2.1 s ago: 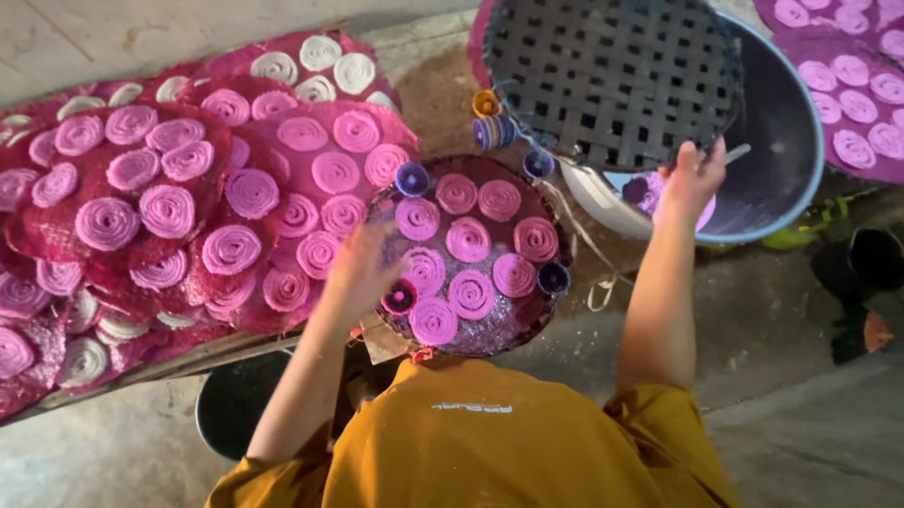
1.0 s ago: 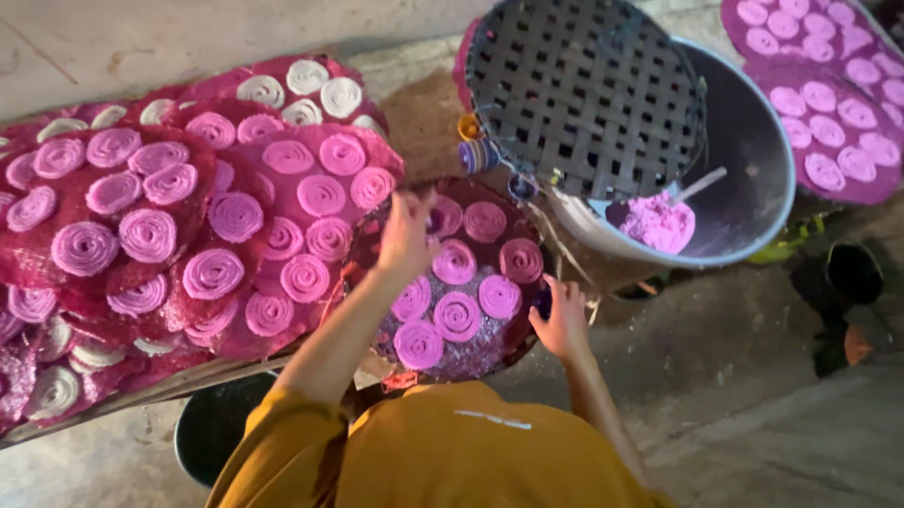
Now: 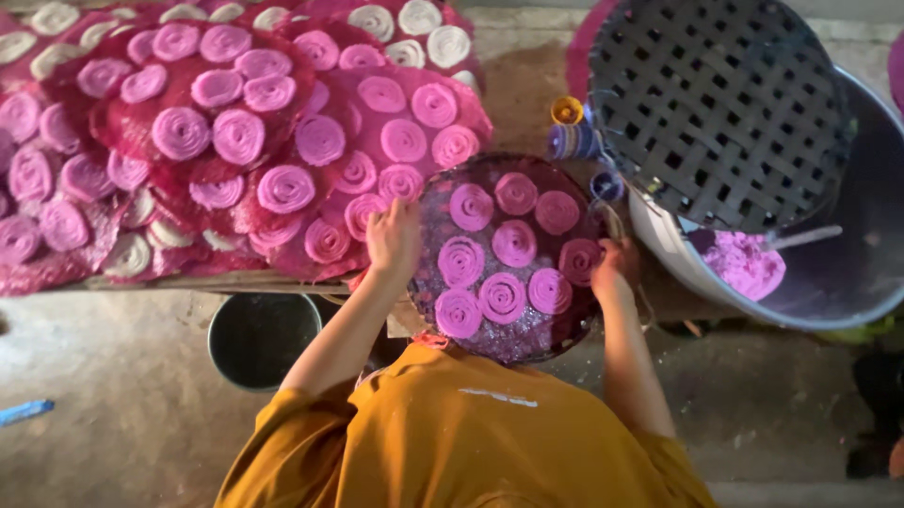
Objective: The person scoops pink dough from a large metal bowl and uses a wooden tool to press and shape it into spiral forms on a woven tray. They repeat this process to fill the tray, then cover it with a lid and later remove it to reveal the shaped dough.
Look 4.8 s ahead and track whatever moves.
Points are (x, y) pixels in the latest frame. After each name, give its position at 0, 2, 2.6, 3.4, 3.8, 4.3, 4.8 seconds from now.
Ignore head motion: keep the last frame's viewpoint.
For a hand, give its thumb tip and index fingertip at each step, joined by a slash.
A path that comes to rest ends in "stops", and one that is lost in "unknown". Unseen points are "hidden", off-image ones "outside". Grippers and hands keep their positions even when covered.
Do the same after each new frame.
woven tray with red and white string handles: (508, 261) (508, 261) (510, 284) outside outside outside outside
dark red mesh sheet with pink spirals: (508, 254) (246, 133) stops
left hand: (414, 225)/(413, 214) (248, 252)/(252, 243) (388, 304)/(395, 278) (770, 457)/(758, 437) outside outside outside
right hand: (601, 254)/(601, 237) (503, 284)/(524, 271) (559, 379)/(575, 364) outside outside outside outside

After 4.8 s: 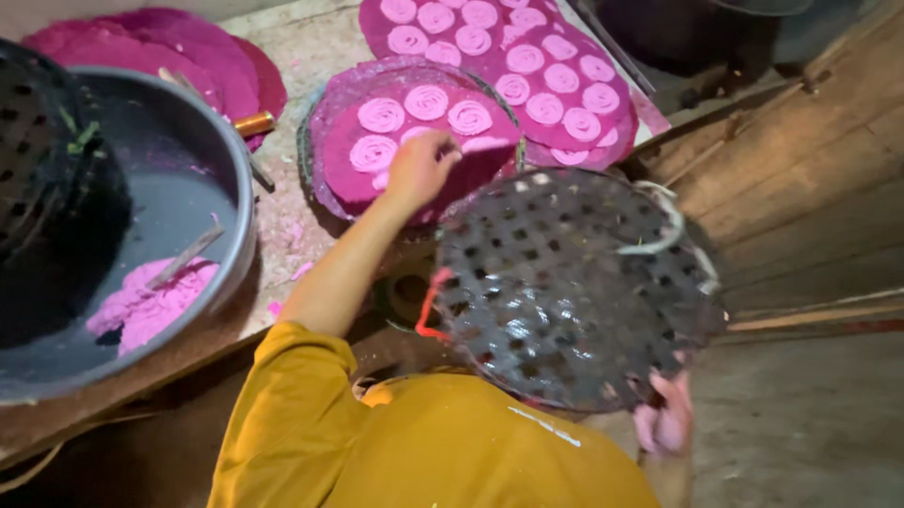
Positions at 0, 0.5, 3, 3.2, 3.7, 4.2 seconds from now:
woven tray with red and white string handles: (576, 289) (479, 232) (469, 132) stops
pink mesh sheet with eight dough spirals: (421, 141) (444, 173) (468, 127) stops
left hand: (458, 161)/(455, 155) (515, 224)/(514, 215) outside outside outside outside
right hand: (666, 388)/(673, 345) (545, 279)/(552, 244) (161, 261)/(181, 234) (109, 303)/(122, 278) (162, 299)/(160, 284) (155, 296)/(163, 278)

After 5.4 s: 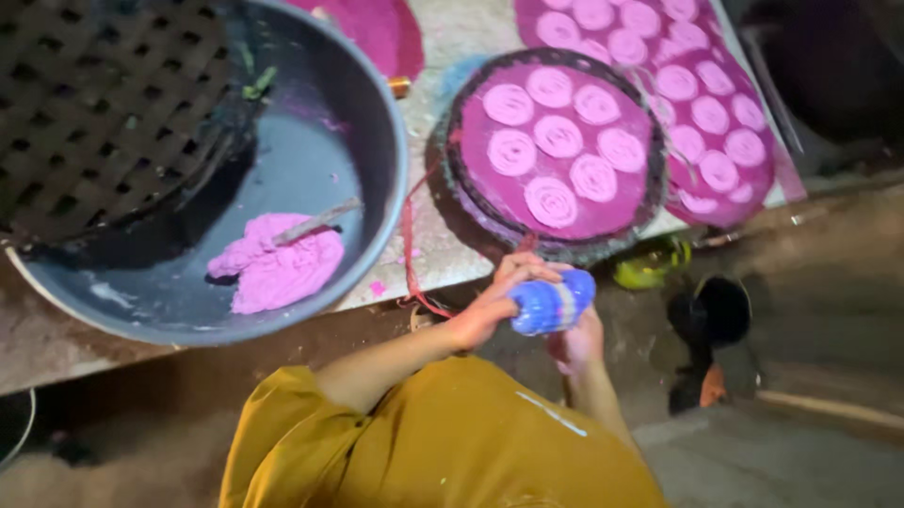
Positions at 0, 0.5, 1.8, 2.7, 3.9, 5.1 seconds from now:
black woven bamboo tray: (106, 106) (106, 106) (106, 106) (106, 106) (86, 79) (543, 179)
stack of blue plastic caps: (552, 302) (568, 245) (453, 257) (506, 224) (446, 87) (446, 87)
blue plastic cap: hidden hidden (522, 74) (543, 32) hidden hidden
left hand: (526, 316)/(557, 281) (512, 213)/(556, 215) (447, 241)/(456, 221) (526, 189)/(519, 157) outside (479, 209)/(458, 181)
right hand: (556, 299)/(556, 276) (582, 247)/(578, 213) (543, 56)/(539, 47) (611, 173)/(614, 122) (452, 31)/outside (661, 174)/(674, 161)

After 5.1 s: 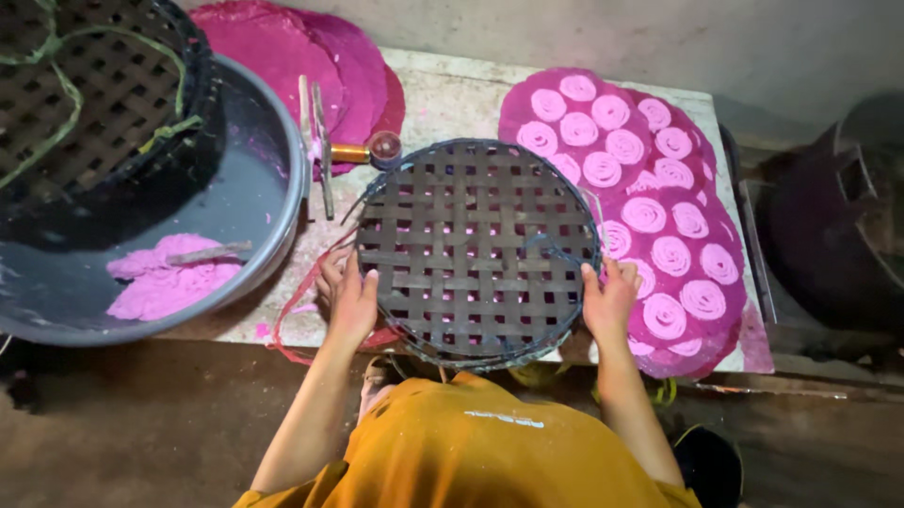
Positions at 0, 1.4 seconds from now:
black woven bamboo tray: (477, 251) (453, 286)
pink mesh sheet with pale dough spirals: (579, 130) (596, 119)
left hand: (376, 278)/(359, 248) (517, 143)/(507, 140)
right hand: (584, 267)/(602, 256) (677, 129)/(677, 135)

